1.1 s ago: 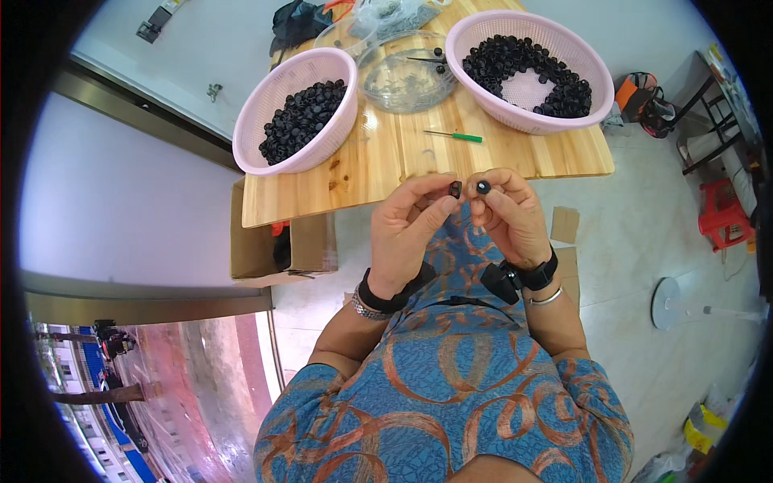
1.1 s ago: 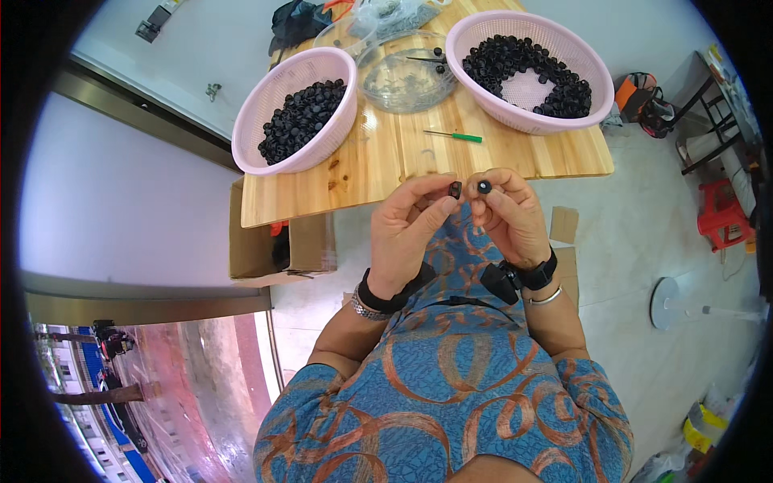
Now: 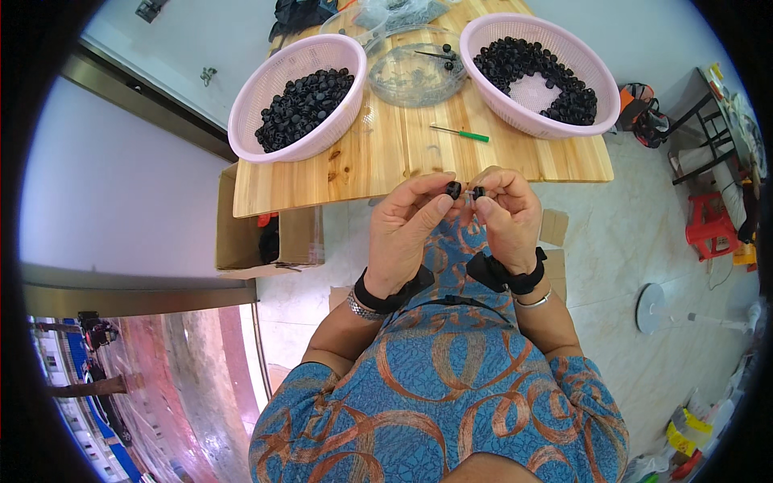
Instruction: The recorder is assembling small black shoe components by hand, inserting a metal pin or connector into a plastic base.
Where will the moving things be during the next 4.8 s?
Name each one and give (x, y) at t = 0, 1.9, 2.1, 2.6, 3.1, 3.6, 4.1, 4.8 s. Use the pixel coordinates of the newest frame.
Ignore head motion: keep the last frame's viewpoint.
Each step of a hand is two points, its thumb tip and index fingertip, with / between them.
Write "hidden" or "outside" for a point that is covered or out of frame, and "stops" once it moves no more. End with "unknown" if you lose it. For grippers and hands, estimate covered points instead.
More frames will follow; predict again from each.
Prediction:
black plastic cap shell: (453, 190) (459, 193) (460, 194) (470, 209) (467, 216) (441, 180) hidden hidden
black plastic base with metal pin: (478, 192) (477, 202) (475, 201) (474, 212) (471, 217) (444, 180) hidden hidden
left hand: (444, 201)/(447, 177) (449, 206)/(454, 181) (452, 207)/(457, 182) (452, 215)/(461, 195) (453, 220)/(465, 202) (430, 183)/(440, 165) (275, 93)/(282, 76) (341, 47)/(346, 43)
right hand: (477, 200)/(482, 183) (474, 215)/(488, 199) (477, 215)/(487, 200) (476, 225)/(484, 207) (469, 233)/(489, 224) (468, 204)/(469, 182) (473, 189)/(474, 181) (473, 179)/(479, 169)

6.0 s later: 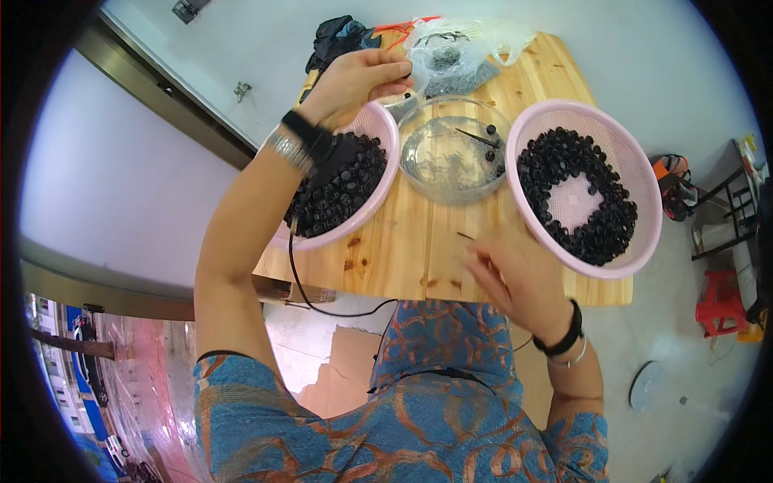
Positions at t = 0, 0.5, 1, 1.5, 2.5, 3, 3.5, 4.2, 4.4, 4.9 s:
small black plastic base: hidden (389, 293) (388, 297) (406, 251) (443, 283) (447, 294) (474, 299) (610, 328) (611, 329) (625, 315)
small metal spring pin: hidden hidden hidden hidden (451, 282) (463, 290) (474, 297) (610, 327) (612, 327) (626, 312)
left hand: (406, 67)/(411, 70) (376, 293)/(385, 279) (376, 299)/(386, 287) (390, 259)/(399, 243) (423, 291)/(433, 273) (429, 300)/(438, 283) (455, 296)/(465, 287) (603, 208)/(603, 198) (587, 214)/(585, 202) (585, 211)/(583, 201)
right hand: (476, 267)/(483, 251) (450, 165)/(453, 156) (450, 160)/(457, 161) (438, 216)/(412, 214) (466, 277)/(463, 270) (458, 297)/(459, 289) (481, 314)/(483, 286) (610, 339)/(617, 319) (613, 337)/(619, 319) (624, 325)/(629, 309)

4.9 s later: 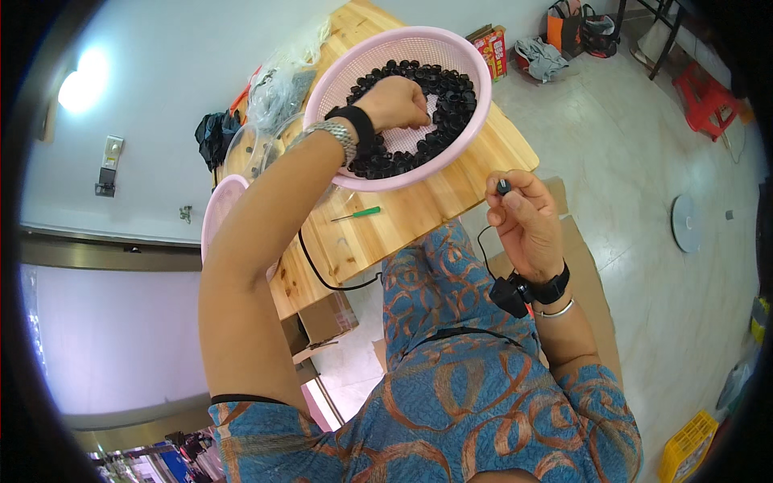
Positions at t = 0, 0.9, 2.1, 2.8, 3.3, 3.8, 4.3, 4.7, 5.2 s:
small black plastic base: (504, 186) (445, 241) (373, 264) (360, 266) (363, 270) (343, 285) (340, 294) (343, 296) (348, 297)
black plastic cap shell: hidden (389, 289) (341, 273) (336, 269) (336, 272) (341, 282) (340, 284) (343, 285) (350, 287)
small metal spring pin: (502, 182) (442, 240) (370, 264) (357, 267) (360, 271) (340, 287) (335, 295) hidden hidden
left hand: (426, 123)/(420, 116) (381, 299)/(378, 280) (335, 287)/(332, 260) (335, 278)/(332, 256) (334, 286)/(328, 264) (338, 295)/(331, 273) (336, 297)/(331, 276) (342, 298)/(334, 278) (348, 301)/(340, 279)
right hand: (512, 197)/(505, 176) (457, 247)/(441, 220) (379, 270)/(370, 252) (365, 276)/(359, 259) (367, 280)/(360, 263) (351, 296)/(343, 279) (348, 301)/(342, 287) (353, 303)/(348, 290) (357, 304)/(356, 291)

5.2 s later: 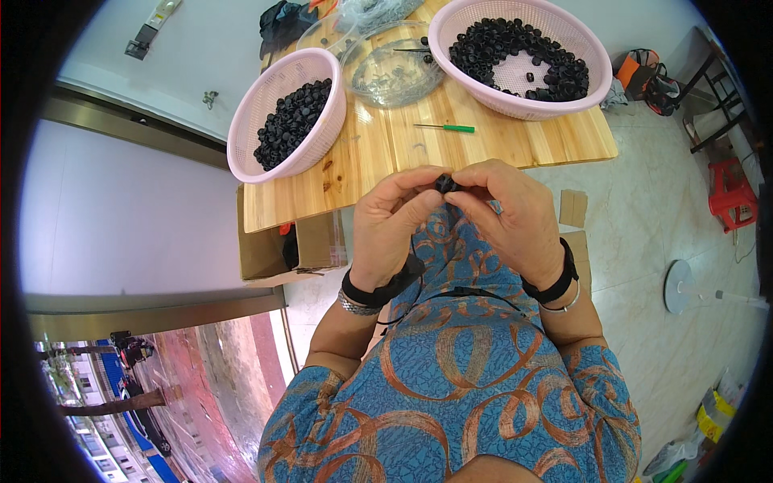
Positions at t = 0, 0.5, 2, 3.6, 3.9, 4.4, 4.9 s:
small black plastic base: (453, 186) (450, 191) (456, 222) hidden hidden hidden hidden
black plastic cap shell: (443, 184) (442, 190) (452, 222) hidden hidden hidden hidden
small black plastic base: hidden hidden hidden hidden hidden (347, 11) (328, 118)
left hand: (435, 198)/(432, 172) (434, 201)/(433, 177) (437, 222)/(446, 210) (337, 46)/(341, 45) (347, 46)/(347, 44) (342, 12)/(349, 10) (319, 124)/(324, 115)
right hand: (459, 198)/(468, 182) (458, 205)/(463, 189) (453, 245)/(478, 216) (477, 185)/(487, 178) (474, 188)/(482, 177) (469, 187)/(480, 175) (380, 58)/(383, 54)

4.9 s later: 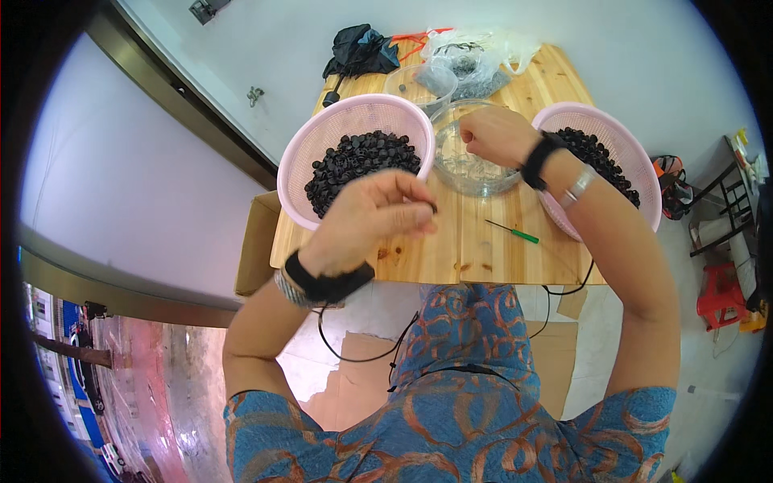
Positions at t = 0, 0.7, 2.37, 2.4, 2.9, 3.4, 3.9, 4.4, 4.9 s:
small black plastic base: (432, 208) (415, 288) (498, 280) (498, 280) (497, 282) (498, 280) (503, 282) (498, 271) (516, 274)
black plastic cap shell: (590, 199) (590, 199) (590, 199) (590, 199) (590, 199) (590, 199) (590, 199) (581, 197) (571, 194)
left hand: (423, 211)/(427, 200) (407, 293)/(409, 280) (492, 291)/(494, 268) (491, 291)/(494, 268) (491, 292)/(492, 270) (492, 289)/(494, 268) (497, 291)/(498, 271) (486, 276)/(495, 257) (508, 281)/(514, 264)
right hand: (472, 142)/(475, 138) (461, 145)/(458, 146) (515, 281)/(513, 273) (514, 282)/(513, 273) (513, 286)/(516, 281) (519, 286)/(516, 276) (523, 289)/(523, 284) (594, 241)/(594, 232) (589, 200)/(589, 191)

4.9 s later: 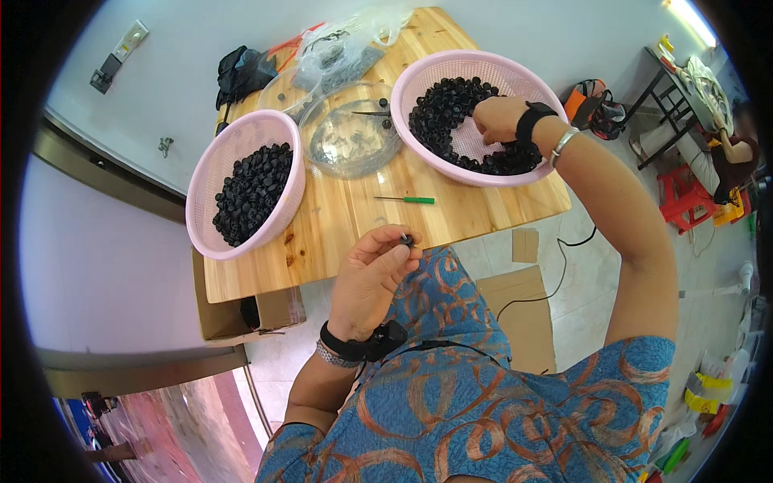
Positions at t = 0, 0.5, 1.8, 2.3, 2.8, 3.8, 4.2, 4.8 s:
small black plastic base: (407, 240) (378, 216) (414, 248) (423, 252) (449, 239) (432, 256) (433, 257) (422, 266)
black plastic cap shell: (440, 150) (434, 143) (421, 263) (416, 259) (412, 255) (413, 265) (417, 265) (407, 260)
small metal spring pin: (406, 238) (376, 213) (413, 244) (421, 252) (447, 239) (427, 257) (427, 257) (414, 264)
left hand: (400, 250)/(401, 231) (373, 228)/(375, 206) (412, 261)/(411, 236) (412, 263)/(410, 238) (403, 260)/(401, 239) (417, 278)/(407, 248) (415, 276)/(412, 245) (396, 268)/(398, 239)
right hand: (491, 142)/(490, 133) (450, 151)/(443, 141) (428, 254)/(418, 238) (430, 263)/(426, 240) (450, 252)/(450, 228) (436, 268)/(435, 246) (437, 268)/(436, 247) (429, 276)/(434, 259)

